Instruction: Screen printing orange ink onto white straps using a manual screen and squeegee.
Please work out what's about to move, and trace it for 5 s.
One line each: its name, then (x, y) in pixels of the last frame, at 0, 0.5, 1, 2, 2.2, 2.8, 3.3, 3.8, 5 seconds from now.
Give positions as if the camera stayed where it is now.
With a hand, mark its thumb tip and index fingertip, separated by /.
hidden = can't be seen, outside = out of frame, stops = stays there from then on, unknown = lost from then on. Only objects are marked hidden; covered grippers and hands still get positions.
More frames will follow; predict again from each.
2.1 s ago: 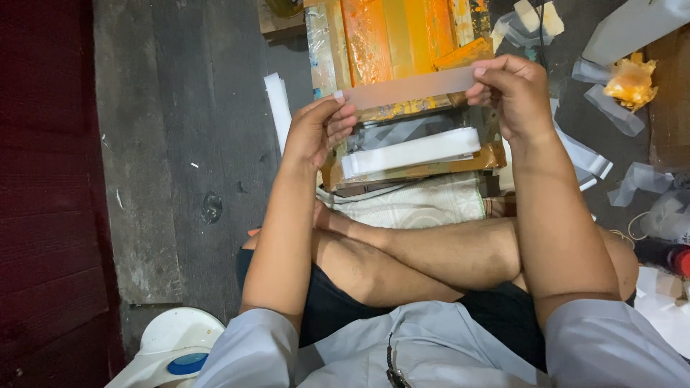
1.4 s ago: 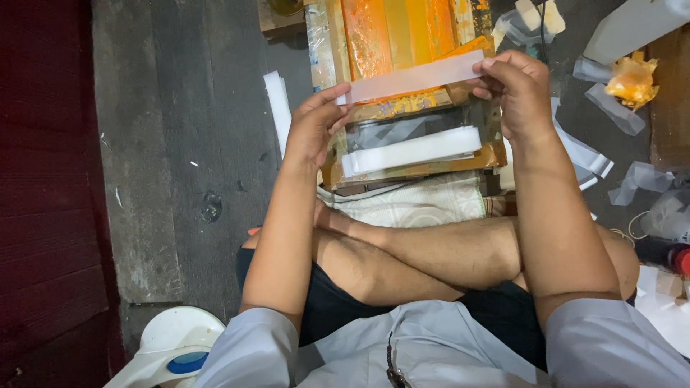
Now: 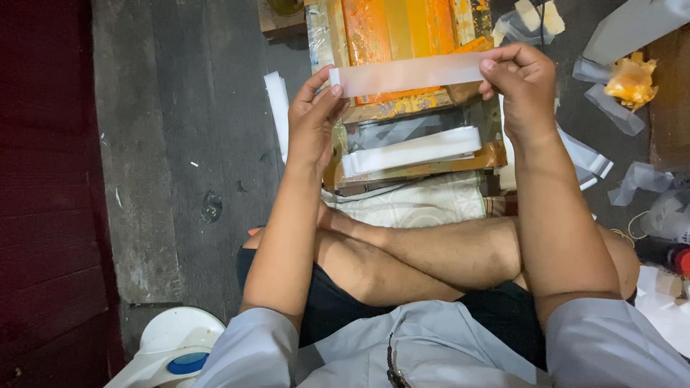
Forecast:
translucent white strap: (414, 74) (392, 79) (357, 113) (360, 118) (386, 103) (411, 87) (436, 126) (403, 132) (339, 163)
left hand: (336, 94)/(330, 70) (359, 97)/(356, 63) (387, 109)/(385, 71) (384, 103)/(390, 71) (370, 103)/(376, 72) (347, 97)/(368, 81) (378, 129)/(379, 125) (341, 145)/(340, 135) (332, 188)/(336, 185)
right hand: (486, 65)/(487, 60) (468, 73)/(472, 67) (421, 102)/(423, 97) (430, 97)/(434, 91) (462, 82)/(465, 75) (512, 62)/(464, 72) (397, 112)/(388, 92) (469, 121)/(471, 117) (353, 132)/(340, 127)

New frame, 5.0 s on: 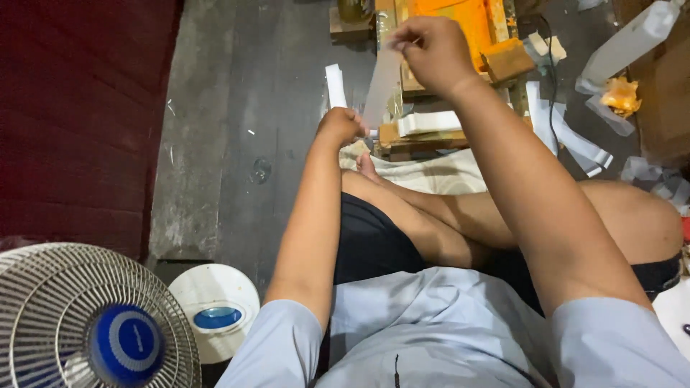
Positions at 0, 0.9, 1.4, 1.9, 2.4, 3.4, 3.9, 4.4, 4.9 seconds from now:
translucent white strap: (381, 86) (319, 80) (312, 89) (311, 89) (318, 92) stops
left hand: (358, 134)/(361, 131) (323, 122)/(320, 110) (318, 115)/(309, 101) (314, 119)/(306, 108) (316, 124)/(302, 117) (400, 128)/(396, 98) (394, 137)/(393, 109) stops
right hand: (402, 47)/(393, 41) (322, 45)/(310, 38) (312, 70)/(306, 58) (306, 78)/(305, 55) (356, 104)/(346, 70) (462, 106)/(456, 82) (461, 124)/(455, 98) (459, 134)/(452, 108) (461, 129)/(452, 111)

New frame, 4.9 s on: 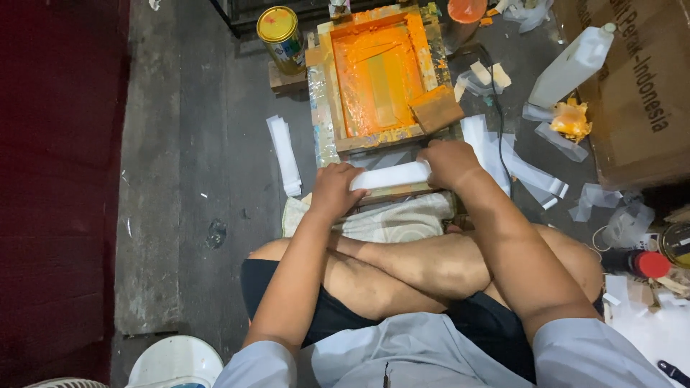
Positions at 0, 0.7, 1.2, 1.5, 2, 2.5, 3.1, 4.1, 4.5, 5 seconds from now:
translucent white strap: (390, 176) (392, 173) (394, 166) (395, 161) (395, 157) (396, 154) (394, 149) (381, 147) (360, 146) (355, 181)
left hand: (365, 193)/(364, 171) (368, 189)/(363, 168) (366, 184)/(361, 163) (360, 176)/(358, 164) (353, 168)/(347, 157) (351, 167)/(343, 154) (338, 154)/(335, 150) (318, 148)/(327, 142) (358, 155)/(367, 144) (387, 166)/(383, 139)
right hand: (434, 181)/(423, 162) (436, 180)/(426, 158) (435, 165)/(432, 155) (440, 152)/(435, 144) (443, 139)/(441, 136) (447, 134)/(443, 130) (448, 136)/(441, 130) (437, 142)/(431, 135) (418, 150)/(413, 141) (392, 177)/(388, 171)

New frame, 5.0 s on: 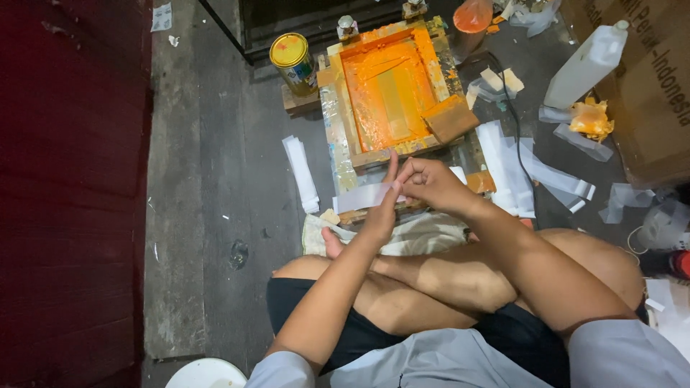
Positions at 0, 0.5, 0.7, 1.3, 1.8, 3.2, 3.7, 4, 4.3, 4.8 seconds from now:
translucent white strap: (364, 196) (370, 197) (368, 195) (376, 184) (405, 157) (412, 155) (449, 178) (445, 177) (444, 170) (419, 161)
left hand: (394, 179)/(389, 153) (392, 185)/(402, 157) (387, 182)/(398, 155) (370, 174)/(379, 148) (348, 162)/(364, 169) (355, 162)/(367, 180) (393, 177)/(396, 193) (395, 179)/(399, 194) (389, 173)/(394, 190) (365, 164)/(371, 169)
right hand: (401, 190)/(397, 183) (406, 188)/(406, 182) (416, 183)/(414, 176) (436, 170)/(433, 163) (463, 140)/(461, 136) (406, 170)/(403, 132) (389, 177)/(377, 164) (398, 174)/(377, 173) (411, 163)/(385, 167) (418, 152)/(394, 148)

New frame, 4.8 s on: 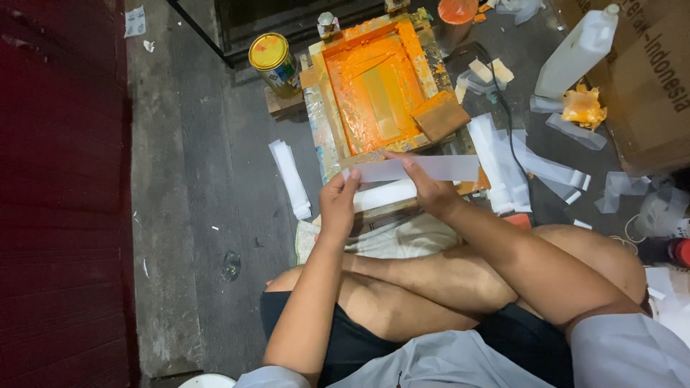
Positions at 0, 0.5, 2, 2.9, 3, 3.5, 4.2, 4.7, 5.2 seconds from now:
translucent white strap: (411, 168) (377, 162) (385, 152) (389, 155) (389, 155) (374, 159) (364, 196) stops
left hand: (355, 174)/(363, 178) (325, 168)/(331, 167) (327, 170)/(330, 165) (338, 172)/(328, 170) (337, 171)/(328, 170) (340, 169)/(332, 149) (396, 187)/(395, 162) (382, 184)/(390, 155) (386, 187)/(395, 157)
right hand: (409, 161)/(384, 157) (417, 149)/(397, 146) (438, 141)/(432, 135) (446, 143)/(441, 133) (446, 143)/(440, 134) (433, 150)/(430, 142) (392, 191)/(388, 186) (397, 201)/(394, 195) (398, 201)/(397, 201)

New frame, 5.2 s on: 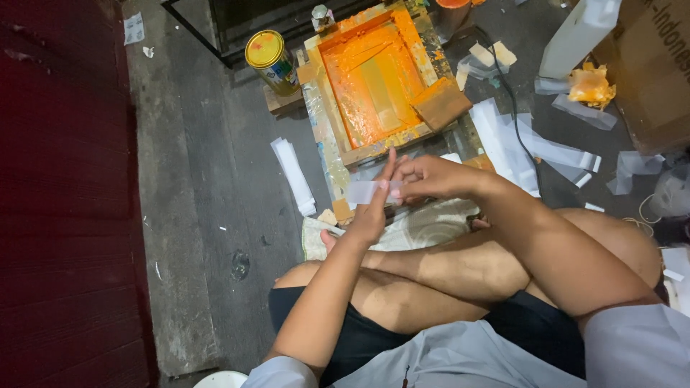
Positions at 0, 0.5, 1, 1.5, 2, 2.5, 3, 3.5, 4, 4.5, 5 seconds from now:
translucent white strap: (365, 192) (365, 192) (380, 190) (409, 178) (411, 171) (405, 157) (409, 163) (423, 168) (392, 154) (368, 160) (365, 159)
left hand: (384, 178)/(392, 148) (383, 181)/(391, 149) (381, 180)/(390, 150) (373, 177)/(380, 146) (363, 174)/(373, 146) (343, 172)/(349, 141) (350, 172)/(354, 141) (373, 181)/(372, 148) (350, 156)/(354, 153) (325, 160)/(327, 162) (366, 164)/(361, 159)
right hand: (398, 193)/(397, 192) (410, 191)/(410, 198) (439, 179)/(445, 187) (469, 168)/(468, 175) (471, 161)/(471, 167) (464, 179)/(402, 128) (406, 208)/(383, 134) (392, 173)/(375, 149) (424, 130)/(406, 122) (411, 154)/(408, 143) (415, 154)/(413, 147)

